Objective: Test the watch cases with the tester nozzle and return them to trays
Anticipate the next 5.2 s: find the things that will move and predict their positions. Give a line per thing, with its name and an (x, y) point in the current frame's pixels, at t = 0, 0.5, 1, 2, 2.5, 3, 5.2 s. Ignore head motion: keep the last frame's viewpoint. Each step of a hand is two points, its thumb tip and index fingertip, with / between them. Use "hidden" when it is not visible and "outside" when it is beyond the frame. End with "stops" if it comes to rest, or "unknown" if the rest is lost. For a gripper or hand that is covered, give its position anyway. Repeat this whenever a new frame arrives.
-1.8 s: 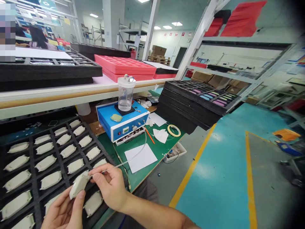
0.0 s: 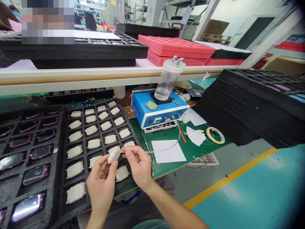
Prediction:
clear tester tube with nozzle: (152, 151) (151, 153) (151, 153) (165, 165) (136, 175) stops
cream watch case: (114, 154) (114, 155) (115, 155) (113, 161) (131, 168) hidden hidden
partly filled black foam tray of purple watches: (28, 162) (28, 162) (28, 162) (28, 162) (28, 162) (2, 200) hidden
left hand: (117, 160)/(110, 156) (117, 160)/(111, 157) (117, 161)/(110, 157) (116, 164)/(110, 157) outside outside outside
right hand: (127, 152)/(123, 152) (127, 152)/(124, 153) (127, 152)/(124, 153) (136, 153)/(135, 149) (127, 160)/(128, 158) unknown

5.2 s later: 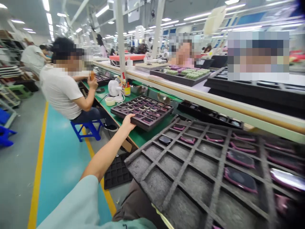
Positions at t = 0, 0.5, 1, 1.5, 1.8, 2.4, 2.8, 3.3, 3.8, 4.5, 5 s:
clear tester tube with nozzle: (243, 204) (243, 204) (243, 204) (243, 204) (243, 204) (243, 204) (243, 204) (243, 204) (243, 204) (243, 204) (277, 204)
cream watch case: hidden hidden hidden hidden hidden hidden hidden hidden (202, 177) (206, 159) (208, 159)
partly filled black foam tray of purple watches: hidden (190, 161) (166, 137) (155, 131) (147, 126) (141, 121) hidden hidden hidden hidden hidden
full black foam tray of purple and cream watches: (142, 111) (136, 102) (131, 100) (129, 99) (129, 99) (130, 102) (133, 110) (139, 109) stops
left hand: (136, 111)/(136, 113) (132, 105)/(132, 104) (121, 102)/(119, 99) (118, 100)/(119, 96) (118, 102)/(120, 95) (120, 107)/(122, 101) (125, 120)/(125, 122) (125, 128)/(123, 129) (199, 185)/(204, 162) (213, 165)/(207, 158) (209, 162)/(209, 157)

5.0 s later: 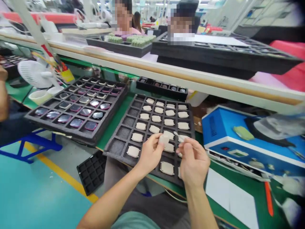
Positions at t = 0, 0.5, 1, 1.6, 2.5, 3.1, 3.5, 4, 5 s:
clear tester tube with nozzle: (212, 159) (221, 163) (219, 162) (218, 162) (218, 162) (216, 159) stops
cream watch case: (164, 139) (171, 139) (173, 141) (172, 141) (173, 141) (172, 138) stops
left hand: (166, 142)/(165, 136) (173, 144)/(171, 137) (175, 146)/(174, 137) (175, 146)/(173, 138) (175, 146)/(174, 137) (177, 144)/(172, 135) (176, 144)/(173, 135) stops
right hand: (187, 143)/(185, 142) (193, 145)/(193, 145) (187, 145)/(187, 143) (187, 144)/(187, 143) (187, 143)/(187, 142) (189, 140)/(185, 139) stops

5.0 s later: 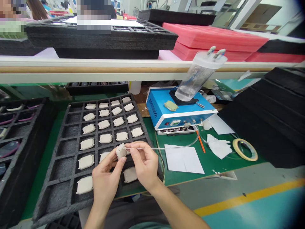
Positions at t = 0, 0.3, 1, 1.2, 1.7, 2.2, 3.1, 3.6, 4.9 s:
clear tester tube with nozzle: (163, 148) (164, 149) (163, 151) (164, 150) (164, 149) (164, 148) (164, 149) (169, 158) hidden
cream watch case: (121, 151) (122, 151) (123, 152) (123, 152) (122, 150) (122, 150) (122, 151) (113, 160) (57, 201)
left hand: (125, 157)/(120, 147) (126, 157)/(121, 147) (126, 158)/(123, 147) (126, 158)/(123, 147) (126, 157)/(122, 146) (126, 157)/(121, 146) (126, 157)/(121, 146) (104, 168)/(105, 155) outside/(6, 200)
right hand: (132, 149)/(130, 149) (134, 149)/(132, 149) (133, 150)/(132, 150) (134, 150)/(132, 149) (134, 148)/(131, 148) (134, 148)/(131, 149) (133, 148)/(131, 148) (144, 151)/(146, 148) unknown

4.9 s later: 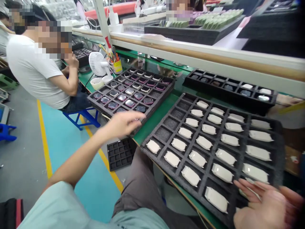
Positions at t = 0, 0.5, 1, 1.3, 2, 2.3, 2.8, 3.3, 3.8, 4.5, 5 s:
cream watch case: hidden hidden (229, 149) (248, 170) (252, 173) (252, 173) (252, 174) (248, 170) stops

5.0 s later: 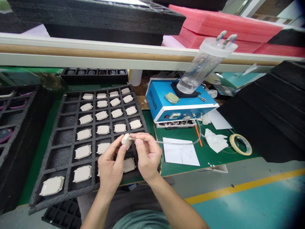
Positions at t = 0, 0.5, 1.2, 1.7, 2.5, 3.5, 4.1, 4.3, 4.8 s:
clear tester tube with nozzle: (166, 142) (166, 143) (167, 143) (159, 160) (151, 154) (163, 148) (160, 147) stops
cream watch case: (126, 141) (126, 140) (128, 140) (60, 162) (62, 159) stops
cream watch case: hidden hidden hidden hidden outside (114, 146) (121, 145) stops
left hand: (126, 144)/(123, 136) (126, 145)/(123, 136) (128, 144)/(124, 134) (55, 163)/(70, 156) outside (116, 149)/(112, 141) (123, 149)/(119, 143) stops
right hand: (139, 140)/(135, 140) (139, 140)/(135, 139) (139, 139)/(135, 138) (134, 150)/(137, 148) (132, 153)/(135, 151) (139, 146)/(137, 143) (135, 145)/(133, 141) stops

